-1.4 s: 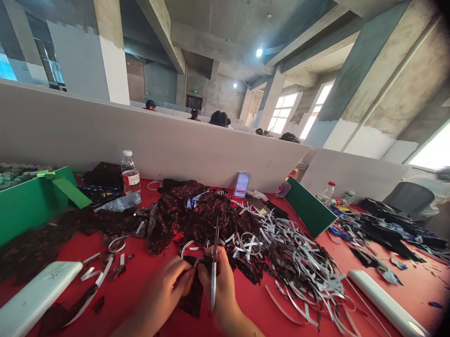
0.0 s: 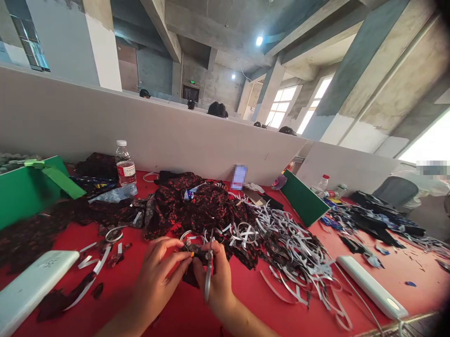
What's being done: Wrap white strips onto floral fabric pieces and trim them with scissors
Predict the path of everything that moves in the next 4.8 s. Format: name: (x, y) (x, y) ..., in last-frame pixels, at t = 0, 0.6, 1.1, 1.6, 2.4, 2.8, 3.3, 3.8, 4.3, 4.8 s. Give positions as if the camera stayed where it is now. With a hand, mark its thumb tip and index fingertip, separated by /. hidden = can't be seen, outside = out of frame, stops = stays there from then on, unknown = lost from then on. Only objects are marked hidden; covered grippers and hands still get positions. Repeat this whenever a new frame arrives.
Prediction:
silver metal scissors: (210, 264) (215, 273) (218, 267) (220, 243) (223, 265) (223, 265) (222, 268) stops
floral fabric piece with orange tassel: (195, 264) (190, 266) (183, 278) (173, 267) (167, 257) (173, 260) (182, 256) (185, 259) stops
left hand: (186, 259)/(191, 256) (192, 257)/(185, 248) (195, 268)/(198, 258) (183, 244)/(184, 244) (178, 240)/(177, 242) (186, 252)/(183, 259) (184, 266)/(192, 257) (184, 266)/(189, 269) stops
right hand: (199, 260)/(200, 258) (200, 264)/(205, 260) (198, 265)/(206, 257) (207, 244)/(209, 237) (219, 282)/(217, 274) (226, 282)/(215, 277) (220, 297)/(216, 271) (219, 304)/(216, 274) stops

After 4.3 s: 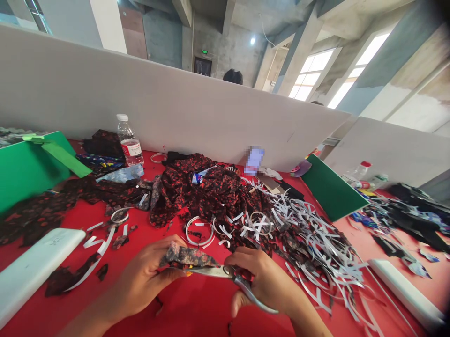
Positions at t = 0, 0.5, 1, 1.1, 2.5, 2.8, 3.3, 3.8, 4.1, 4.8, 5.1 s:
silver metal scissors: (231, 273) (231, 272) (231, 270) (231, 270) (228, 271) (227, 270) (227, 269) (225, 269) (224, 268) (222, 266) (218, 261)
left hand: (187, 265)/(189, 271) (184, 266)/(188, 269) (186, 265)/(181, 273) (186, 265)/(182, 271) (192, 267)/(199, 265) (192, 266)/(199, 265) (193, 268)/(202, 263) (193, 268)/(202, 260) (193, 267)/(202, 258) (194, 269)/(205, 260) (187, 261)/(191, 263)
right hand: (225, 314)/(225, 275) (224, 315)/(226, 273) (225, 305)/(228, 273) (225, 304)/(228, 272) (222, 309)/(227, 274) (220, 312)/(224, 272) (220, 309)/(225, 272) (218, 310)/(223, 273) (217, 309)/(223, 272) (215, 309)/(221, 271) (210, 302)/(215, 263)

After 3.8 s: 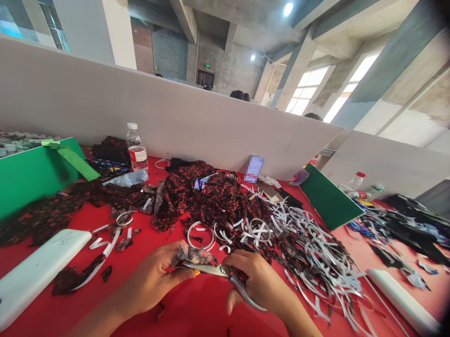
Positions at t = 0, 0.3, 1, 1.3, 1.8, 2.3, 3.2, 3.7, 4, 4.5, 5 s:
silver metal scissors: (226, 271) (225, 271) (223, 269) (220, 263) (217, 259) (218, 258) (215, 258) (211, 248) (212, 249) (213, 252) (214, 255)
floral fabric piece with orange tassel: (193, 257) (193, 257) (192, 256) (188, 253) (183, 255) (183, 255) (181, 254) (173, 249) (175, 249) (177, 252) (180, 251)
left hand: (197, 268)/(205, 261) (197, 267)/(205, 259) (198, 269)/(207, 261) (191, 262)/(195, 264) (190, 257)/(192, 259) (193, 259)/(200, 251) (193, 256)/(192, 258) (187, 243)/(187, 244) (185, 246)/(189, 245) (187, 252)/(194, 248) (189, 253)/(192, 252)
right hand: (219, 311)/(225, 276) (218, 309)/(224, 275) (217, 309)/(222, 274) (213, 302)/(216, 265) (208, 294)/(213, 263) (208, 290)/(216, 265) (207, 288)/(216, 265) (202, 273)/(210, 254) (202, 276)/(208, 253) (204, 283)/(208, 252) (205, 287)/(210, 257)

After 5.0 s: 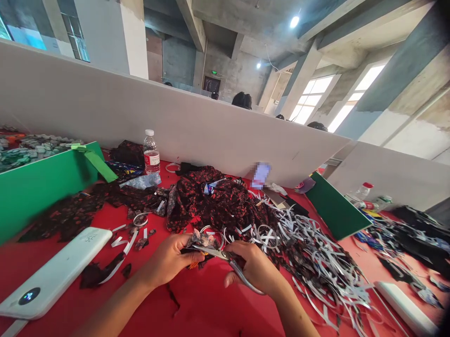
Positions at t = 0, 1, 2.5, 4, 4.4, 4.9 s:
floral fabric piece with orange tassel: (197, 253) (201, 254) (200, 258) (200, 261) stops
left hand: (206, 255)/(207, 254) (206, 258)/(208, 260) (207, 263)/(206, 267) (210, 269)/(212, 269) stops

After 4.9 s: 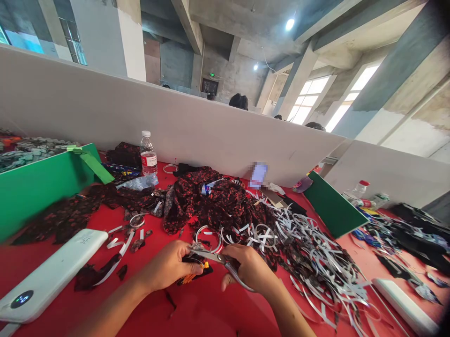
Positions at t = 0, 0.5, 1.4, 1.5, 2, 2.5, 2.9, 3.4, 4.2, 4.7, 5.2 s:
silver metal scissors: (221, 259) (221, 260) (220, 261) (222, 261) (227, 249) (212, 247) (242, 240) (235, 253) (227, 253) (224, 259) (224, 260)
floral fabric piece with orange tassel: (195, 263) (194, 263) (195, 267) (195, 267) (195, 268) (191, 267) (205, 236) (200, 243) (174, 225) stops
left hand: (207, 270)/(209, 270) (209, 272)/(213, 267) (208, 276)/(211, 272) (208, 276)/(210, 273) (206, 278)/(213, 255) (202, 274)/(209, 250) (187, 231)/(203, 222) (185, 226)/(194, 218) (192, 232)/(194, 224) (195, 238)/(196, 219) (194, 241)/(195, 222)
right hand: (217, 286)/(217, 261) (216, 292)/(216, 261) (215, 290)/(217, 263) (214, 289)/(216, 264) (209, 260)/(216, 248) (209, 261)/(208, 245) (228, 234)/(234, 231) (217, 247)/(223, 242) (213, 268)/(222, 253) (213, 282)/(219, 260) (213, 287)/(217, 264)

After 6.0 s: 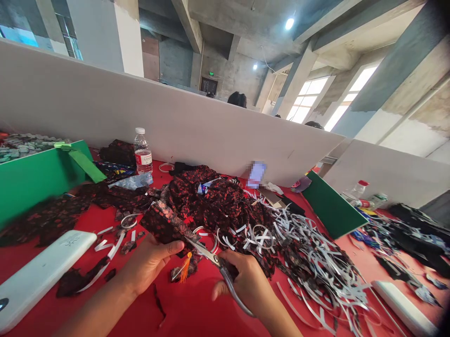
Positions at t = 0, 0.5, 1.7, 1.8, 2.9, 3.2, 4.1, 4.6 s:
floral fabric piece with orange tassel: (166, 226) (168, 226) (169, 227) (169, 227) (168, 228) (170, 229) (172, 232) (175, 231)
left hand: (184, 242)/(185, 223) (187, 243)/(187, 226) (188, 243)/(189, 231) (187, 244)/(188, 231) (186, 244)/(187, 234) (188, 248)/(190, 235) (192, 252)/(192, 241) (189, 240)/(192, 238)

